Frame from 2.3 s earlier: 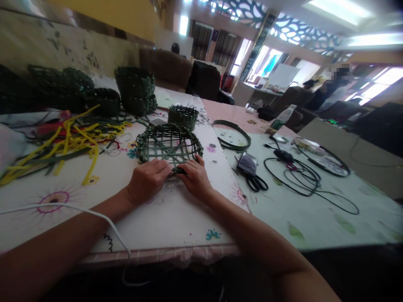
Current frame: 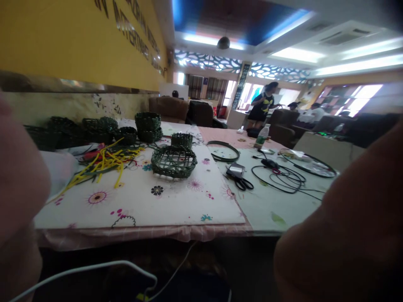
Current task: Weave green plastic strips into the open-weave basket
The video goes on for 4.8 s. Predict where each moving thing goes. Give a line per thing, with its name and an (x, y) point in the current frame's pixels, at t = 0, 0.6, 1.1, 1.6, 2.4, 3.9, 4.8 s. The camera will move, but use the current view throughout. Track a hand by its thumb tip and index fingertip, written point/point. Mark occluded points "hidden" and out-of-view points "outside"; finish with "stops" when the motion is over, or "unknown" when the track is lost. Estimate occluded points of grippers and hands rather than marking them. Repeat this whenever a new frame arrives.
wide green open-weave basket: (173, 162) (174, 160) (174, 170) (174, 175) (171, 185) (176, 185) (173, 175)

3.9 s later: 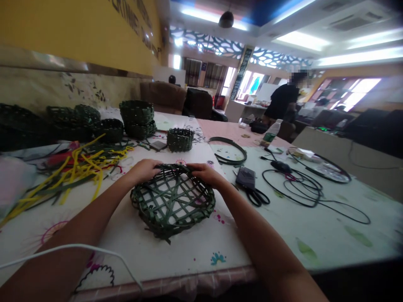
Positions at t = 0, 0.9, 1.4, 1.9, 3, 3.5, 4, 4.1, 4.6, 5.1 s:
wide green open-weave basket: (173, 200) (168, 187) (171, 177) (178, 155) (162, 188) (160, 191) (162, 188) (162, 187) (163, 187) (170, 157)
left hand: (160, 170)/(164, 166) (152, 165)/(150, 153) (153, 161)/(155, 159) (151, 149)/(148, 136) (138, 155)/(146, 157) unknown
right hand: (193, 176)/(184, 166) (194, 174)/(194, 161) (205, 158)/(196, 164) (202, 160)/(201, 149) (202, 171)/(195, 167) (187, 160)/(183, 157) (195, 160)/(193, 156) (197, 166)/(197, 157) (194, 186)/(190, 164) (210, 169)/(198, 162)

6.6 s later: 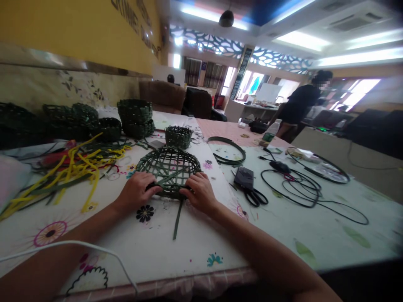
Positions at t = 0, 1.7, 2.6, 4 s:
wide green open-weave basket: (168, 171) (169, 175) (169, 177) (192, 192)
left hand: (163, 188)/(155, 189) (172, 157)/(176, 148) unknown
right hand: (178, 189)/(187, 191) (186, 159)/(181, 143) (201, 160)/(202, 156) (169, 222)/(164, 207)

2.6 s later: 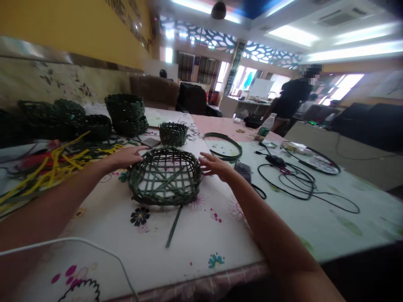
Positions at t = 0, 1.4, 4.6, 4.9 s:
wide green open-weave basket: (165, 176) (186, 193) (148, 177) (148, 177)
right hand: (198, 157)/(199, 153) (167, 226)/(160, 209) (206, 164)/(207, 154) unknown

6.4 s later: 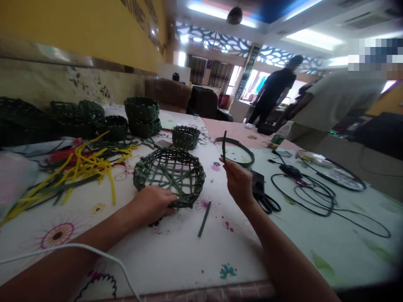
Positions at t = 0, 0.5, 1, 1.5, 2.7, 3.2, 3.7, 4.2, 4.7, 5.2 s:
wide green open-weave basket: (169, 177) (186, 163) (184, 186) (191, 182) (190, 185) (188, 185) (187, 186) stops
long green plastic strip: (224, 151) (239, 152) (214, 175) (170, 195) (231, 182) (225, 195) (220, 204) (214, 205) (207, 207) (204, 201)
left hand: (171, 208)/(174, 201) (166, 188)/(167, 184) (156, 174)/(154, 180) (178, 199)/(182, 193) (195, 194)/(193, 188) (192, 190)/(190, 192) (192, 190)/(191, 193) (190, 185)/(190, 189) (192, 185)/(191, 184) (185, 179)/(184, 182)
right hand: (225, 166)/(220, 159) (235, 160)/(230, 154) (216, 173)/(216, 179) (195, 206)/(186, 198) (237, 185)/(240, 190) (232, 200)/(237, 203) (225, 208)/(229, 214) (213, 207)/(216, 217) (206, 204)/(210, 214) (207, 208)/(208, 209)

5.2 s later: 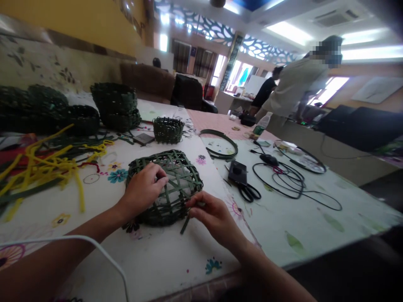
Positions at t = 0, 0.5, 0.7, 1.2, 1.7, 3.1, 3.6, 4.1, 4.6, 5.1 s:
wide green open-weave basket: (165, 186) (164, 186) (164, 186) (157, 188) (160, 188) stops
long green plastic strip: (186, 200) (187, 186) (183, 184) (165, 181) (202, 177) (199, 171) stops
left hand: (166, 177)/(165, 180) (162, 177)/(160, 180) (162, 177)/(160, 180) (162, 176)/(160, 180) (160, 184)/(161, 181) (154, 189)/(160, 186) (162, 184)/(163, 188) stops
right hand: (190, 207)/(191, 207) (192, 182)/(193, 178) (195, 175)/(195, 161) (170, 183)/(164, 187) (169, 180)/(170, 186) (167, 186)/(162, 189) (169, 185)/(167, 192) (171, 185)/(174, 188) (167, 184)/(177, 187) (170, 186)/(177, 189)

